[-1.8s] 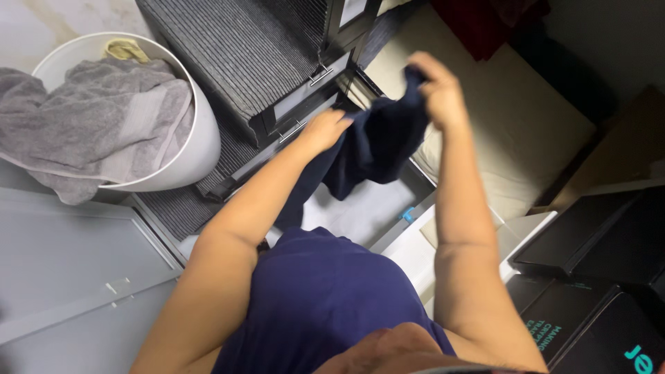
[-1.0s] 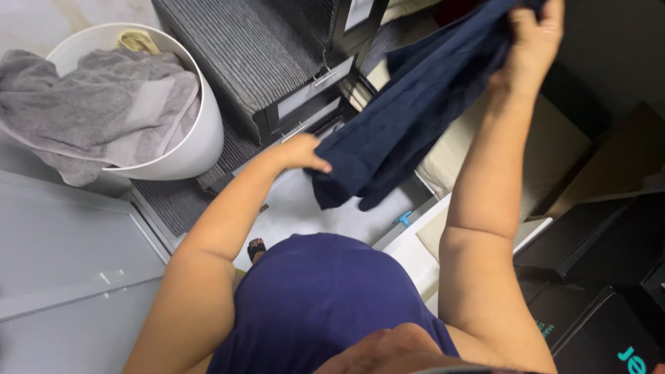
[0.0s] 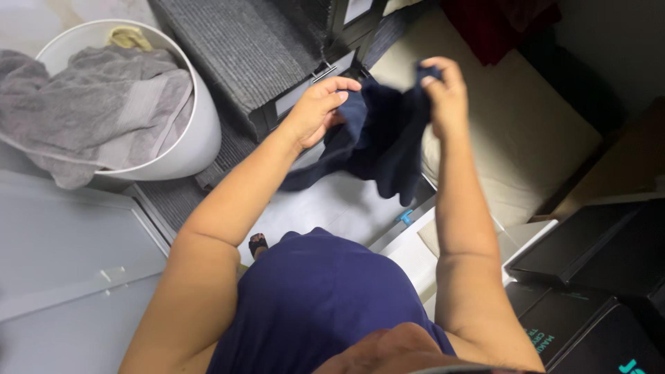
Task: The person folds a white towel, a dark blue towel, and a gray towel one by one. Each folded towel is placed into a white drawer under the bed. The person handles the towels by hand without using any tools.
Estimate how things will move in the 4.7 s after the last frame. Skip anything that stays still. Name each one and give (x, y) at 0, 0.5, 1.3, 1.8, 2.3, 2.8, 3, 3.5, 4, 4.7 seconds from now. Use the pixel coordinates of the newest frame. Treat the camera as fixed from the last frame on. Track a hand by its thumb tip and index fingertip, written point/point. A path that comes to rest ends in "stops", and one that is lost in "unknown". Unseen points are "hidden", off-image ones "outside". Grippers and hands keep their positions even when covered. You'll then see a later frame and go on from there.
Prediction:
dark blue towel: (379, 135) (333, 165) (343, 159) (454, 134) (437, 118) (408, 139) (416, 135) (439, 147) (447, 151) (479, 170)
left hand: (347, 96)/(357, 86) (365, 113)/(352, 109) (358, 128)/(349, 123) (296, 149)/(302, 143) (280, 25)/outside (282, 49)/(282, 45) (297, 58)/(298, 54) (321, 75)/(323, 72) (320, 88)/(317, 79) outside
right hand: (424, 85)/(427, 67) (374, 114)/(375, 110) (369, 109)/(369, 106) (642, 87)/(660, 79) (647, 155)/(650, 154) (580, 154)/(580, 153) (597, 158)/(595, 157) (604, 158)/(605, 157) (633, 158)/(639, 159) outside

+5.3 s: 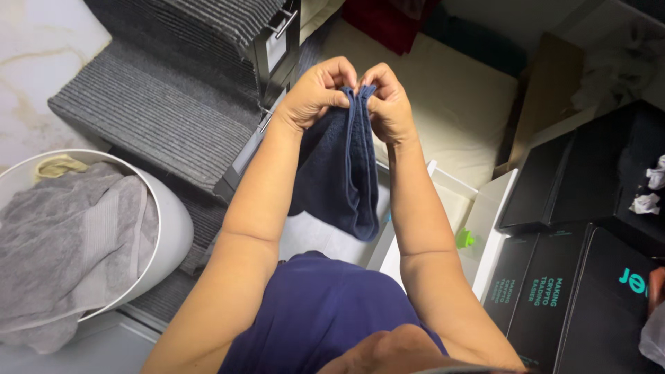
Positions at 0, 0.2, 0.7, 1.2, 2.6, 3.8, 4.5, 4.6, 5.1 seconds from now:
dark blue towel: (338, 166) (341, 163) (350, 160) (334, 155) (383, 133) (423, 62) (376, 128) stops
left hand: (351, 106)/(351, 85) (351, 110)/(359, 83) (342, 111)/(347, 97) (327, 110)/(328, 96) (331, 83)/(329, 68) (376, 51)/(374, 41) (323, 142)/(323, 138) (333, 134)/(332, 130) (361, 112)/(352, 99)
right hand: (365, 100)/(369, 85) (363, 104)/(365, 87) (397, 121)/(401, 119) (374, 192)/(375, 170) (449, 163)/(452, 139) (458, 110)/(466, 101) (387, 190)/(389, 185) (397, 180)/(400, 173) (402, 140)/(407, 146)

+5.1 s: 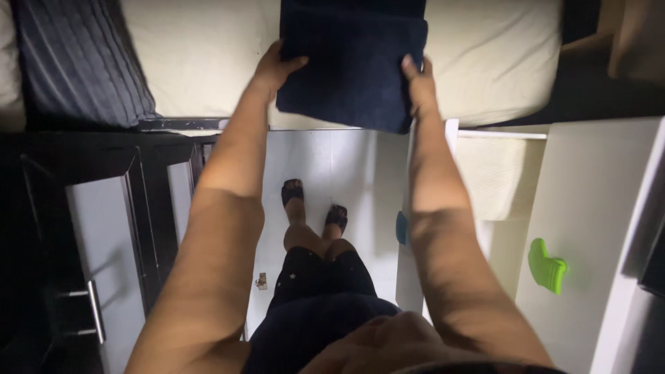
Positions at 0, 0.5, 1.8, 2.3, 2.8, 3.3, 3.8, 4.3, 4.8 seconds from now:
dark blue towel: (351, 62) (355, 66) (342, 76) (336, 67) (324, 70) (346, 104) (436, 242) (457, 228) (461, 223)
left hand: (310, 59)/(288, 33) (303, 116)/(292, 69) (272, 39)/(270, 27) (279, 53)/(260, 30) (269, 51)/(244, 57) (274, 111)/(271, 89) (431, 246)/(420, 208) (458, 271)/(448, 254) (436, 223)/(445, 216)
right hand: (405, 56)/(422, 52) (408, 111)/(430, 90) (417, 68)/(426, 58) (393, 66)/(414, 48) (377, 65)/(404, 60) (414, 115)/(419, 101) (457, 237)/(455, 230) (496, 209)/(509, 210) (495, 196)/(506, 198)

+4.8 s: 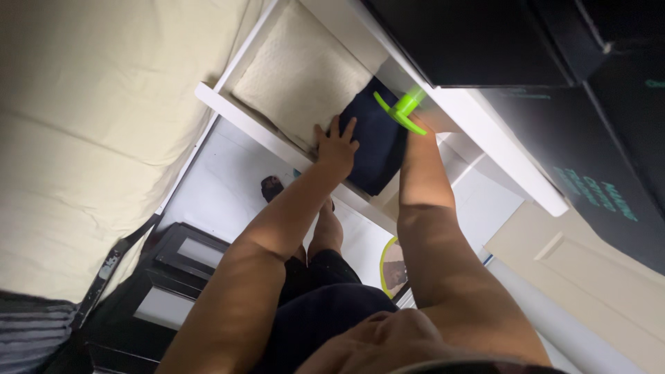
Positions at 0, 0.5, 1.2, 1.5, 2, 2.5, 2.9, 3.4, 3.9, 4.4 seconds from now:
dark blue towel: (376, 140) (375, 142) (363, 140) (364, 140) (357, 134) (380, 133) (380, 133) (390, 149) (378, 135) (368, 145)
left hand: (349, 157)/(358, 142) (350, 155)/(356, 147) (312, 128)/(301, 74) (308, 125)/(290, 68) (317, 133)/(309, 73) (301, 128)/(302, 73) (293, 113)/(300, 77) (370, 177)/(397, 133) (354, 157)/(373, 140) (322, 217)/(315, 185)
right hand: (407, 81)/(421, 75) (412, 114)/(428, 116) (402, 116)/(429, 117) (394, 112)/(423, 119) (375, 114)/(400, 105) (338, 56)/(366, 51) (337, 54)/(355, 50) (424, 125)/(440, 120) (408, 98)/(416, 102) (358, 162)/(395, 150)

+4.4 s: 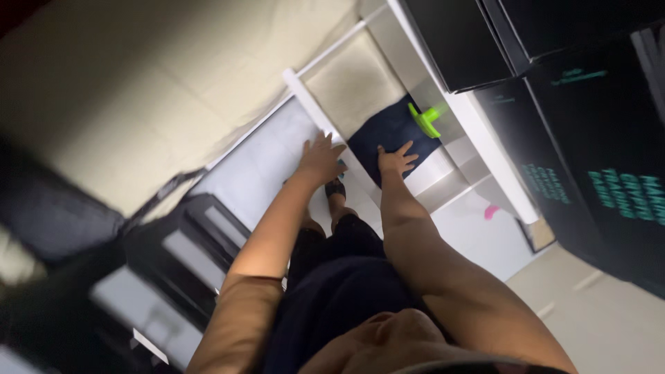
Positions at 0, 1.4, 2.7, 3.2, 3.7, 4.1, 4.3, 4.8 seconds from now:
dark blue towel: (390, 137) hidden hidden hidden outside stops
left hand: (346, 171)/(344, 145) outside outside outside outside outside outside outside
right hand: (379, 147)/(412, 144) outside outside outside outside outside outside unknown

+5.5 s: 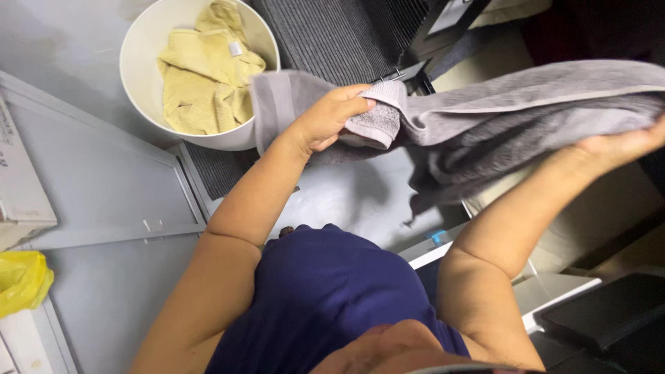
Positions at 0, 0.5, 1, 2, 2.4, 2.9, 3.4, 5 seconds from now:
gray towel: (457, 125) (399, 135) (383, 163) (359, 159) (361, 154) (395, 152) (477, 173) (365, 185)
left hand: (371, 103)/(386, 100) (349, 110)/(354, 98) (383, 157)/(395, 144) (382, 129)/(370, 124) (372, 128)/(372, 123) (337, 137)/(323, 135) (382, 165)/(383, 135) (335, 198)/(346, 200)
right hand: (663, 109)/(654, 83) (469, 90)/(486, 86) (442, 113)/(443, 109) (396, 125)/(387, 122) (424, 109)/(419, 109) (476, 104)/(473, 99) (660, 146)/(641, 147) (385, 150)/(385, 137)

